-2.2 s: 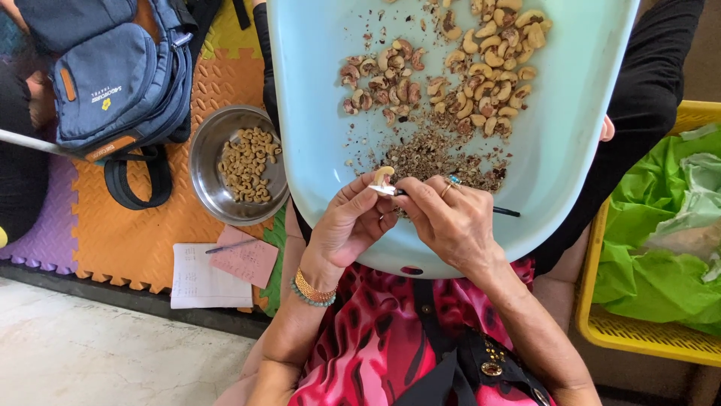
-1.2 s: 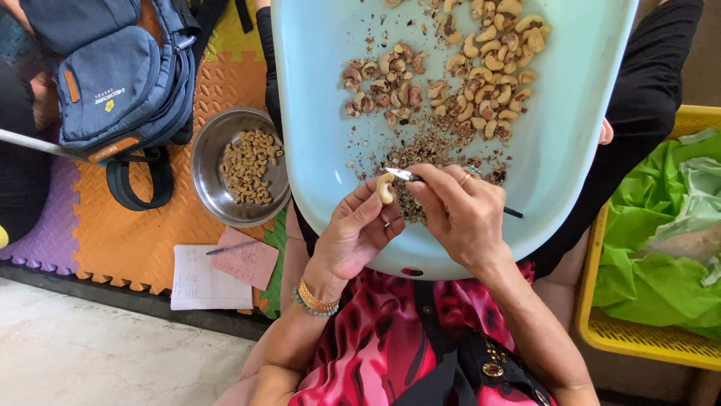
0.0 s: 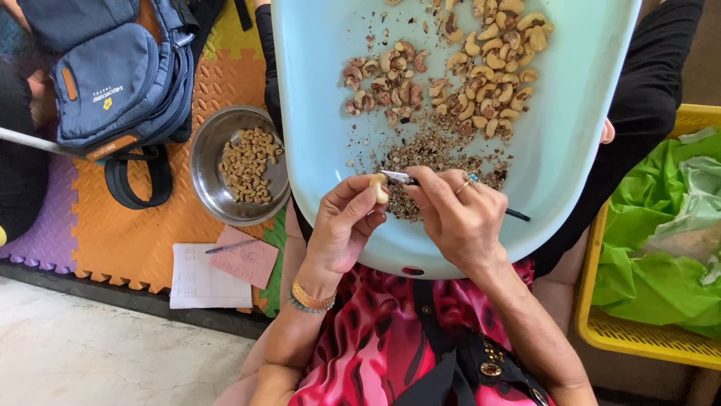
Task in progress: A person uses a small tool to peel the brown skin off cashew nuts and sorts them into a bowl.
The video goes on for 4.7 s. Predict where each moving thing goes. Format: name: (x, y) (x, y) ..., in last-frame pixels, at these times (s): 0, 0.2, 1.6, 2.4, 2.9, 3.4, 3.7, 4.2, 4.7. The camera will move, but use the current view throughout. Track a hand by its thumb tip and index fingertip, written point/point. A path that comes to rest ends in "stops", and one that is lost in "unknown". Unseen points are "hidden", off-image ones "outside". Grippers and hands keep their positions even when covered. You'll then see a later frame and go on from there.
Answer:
small black-handled peeling knife: (453, 195) (442, 200) (537, 156) (529, 169) (520, 165) (478, 156) (454, 160) (472, 157) (527, 169)
pale curved cashew nut: (379, 187) (378, 187) (227, 158) hidden hidden hidden hidden hidden hidden
small pale cashew nut: hidden hidden hidden hidden hidden (421, 95) (423, 144) (415, 170) (232, 161)
left hand: (373, 192)/(378, 179) (370, 190)/(379, 176) (226, 160)/(224, 157) outside outside (411, 99)/(426, 82) (419, 156)/(425, 132) (414, 161)/(422, 153) (237, 163)/(227, 156)
right hand: (416, 188)/(410, 174) (407, 194)/(401, 187) (539, 156)/(522, 132) (541, 153)/(524, 135) (527, 153)/(513, 134) (480, 154)/(466, 139) (452, 163)/(440, 150) (470, 160)/(453, 147) (539, 155)/(522, 139)

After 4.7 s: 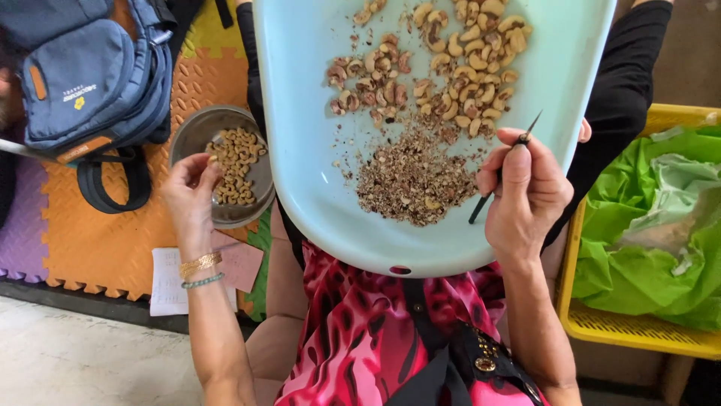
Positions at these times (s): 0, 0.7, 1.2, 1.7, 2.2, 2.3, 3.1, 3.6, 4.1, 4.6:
small black-handled peeling knife: (507, 164) (512, 164) (476, 165) (444, 178) (447, 174) (447, 172) (441, 172) (446, 169) (434, 185) (438, 189)
cashew nut with bits of skin: (431, 203) (428, 182) (425, 164) (409, 165) (407, 164) (408, 163) (399, 157) (388, 159) stops
left hand: (218, 162)/(208, 155) (428, 202)/(437, 202) (416, 165)/(422, 162) (398, 157)/(408, 158) (399, 167)/(406, 157) (399, 168)/(403, 158) (393, 164)/(394, 145) (383, 167)/(381, 145) (389, 178)/(385, 150) (383, 173)/(379, 150)
right hand: (518, 150)/(501, 134) (524, 149)/(507, 132) (467, 147)/(464, 130) (416, 166)/(415, 159) (417, 163)/(419, 158) (417, 162)/(418, 157) (403, 171)/(408, 163) (424, 171)/(417, 147) (406, 173)/(396, 163) (405, 175)/(396, 167)

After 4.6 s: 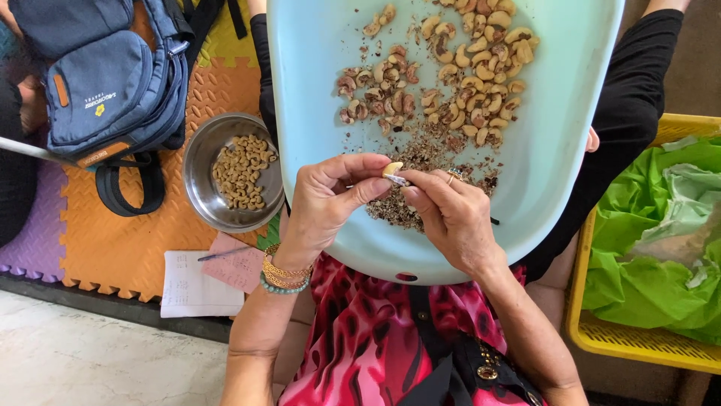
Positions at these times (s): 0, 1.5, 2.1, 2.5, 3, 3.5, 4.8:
small black-handled peeling knife: (442, 200) (442, 197) (443, 198) (439, 190) (432, 188) stops
right hand: (409, 185)/(400, 176) (405, 185)/(400, 173) (403, 186)/(399, 170) (421, 181)/(406, 173) (419, 174)/(401, 179) (412, 177)/(396, 183) (421, 173)/(406, 178)

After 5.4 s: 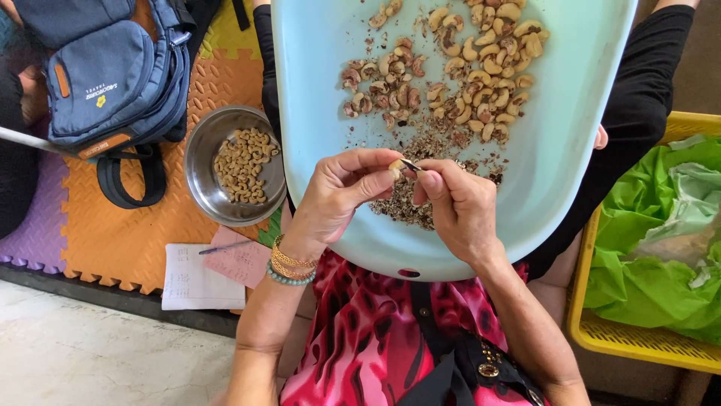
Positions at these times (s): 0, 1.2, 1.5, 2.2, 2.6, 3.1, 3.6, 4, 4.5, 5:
small black-handled peeling knife: (437, 185) (437, 186) (437, 186) (434, 186) (452, 194) (454, 196) (451, 195) (438, 188) (440, 175) (439, 183)
cashew nut with bits of skin: (395, 167) (396, 169) (397, 169) (401, 168) (397, 163) (392, 164) (385, 169) (401, 180) (400, 183) (405, 191)
left hand: (391, 175)/(394, 155) (391, 176)/(395, 159) (397, 180)/(399, 157) (403, 173)/(399, 154) (393, 171)/(391, 149) (391, 176)/(383, 152) (382, 183)/(372, 161) (396, 197)/(388, 168) (380, 183)/(385, 172) (397, 202)/(405, 172)
right hand: (427, 170)/(410, 175) (424, 170)/(408, 177) (423, 169)/(406, 175) (405, 177)/(404, 177) (425, 179)/(412, 163) (417, 183)/(409, 166) (411, 183)/(401, 167) (404, 180)/(400, 164) (418, 178)/(412, 175) (412, 184)/(410, 180)

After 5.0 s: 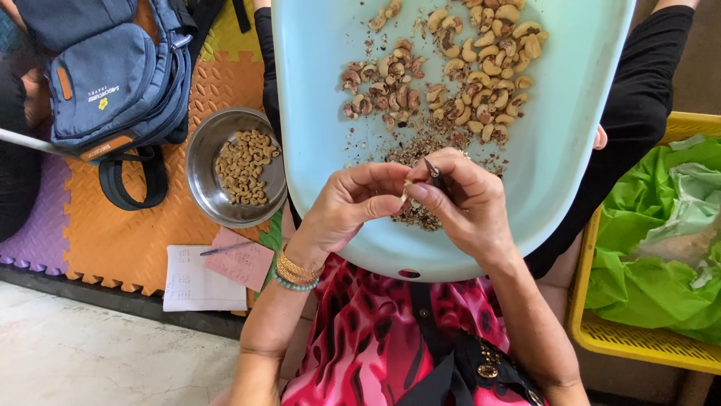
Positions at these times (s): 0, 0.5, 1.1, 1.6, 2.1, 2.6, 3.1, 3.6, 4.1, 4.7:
small black-handled peeling knife: (439, 183) (447, 194) (441, 207) (453, 204) (455, 199) (461, 195) (455, 196) (458, 194) stops
cashew nut with bits of skin: (406, 191) (402, 186) (394, 185) (386, 182) (389, 183) (391, 179) (391, 181) (392, 184) (390, 187) (390, 180)
left hand: (398, 202)/(406, 172) (398, 198)/(403, 175) (391, 192)/(390, 177) (378, 180)/(383, 167) (380, 180)/(385, 169) (382, 177)/(388, 165) (381, 180)/(389, 169) (383, 183)/(389, 172) (384, 183)/(390, 171) (381, 178)/(388, 164)

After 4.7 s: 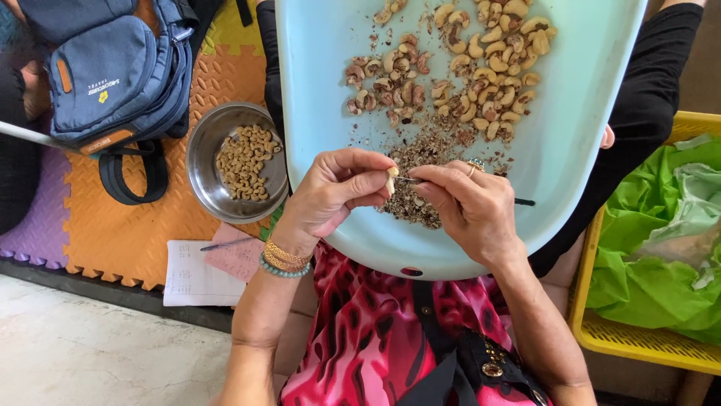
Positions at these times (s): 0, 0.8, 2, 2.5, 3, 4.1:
small black-handled peeling knife: (462, 189) (456, 197) (451, 193) (451, 176) (453, 179) (461, 182)
cashew nut with bits of skin: (392, 178) (394, 186) hidden (407, 184) (403, 173) (396, 171)
left hand: (383, 176)/(391, 162) (387, 180)/(394, 168) (406, 196)/(413, 178) (402, 188)/(408, 173) (392, 182)/(391, 155) (389, 184)/(377, 167)
right hand: (421, 185)/(415, 176) (417, 184)/(408, 186) (418, 182)/(418, 176) (422, 169)/(420, 168) (425, 171)/(419, 160) (429, 166)/(425, 150)

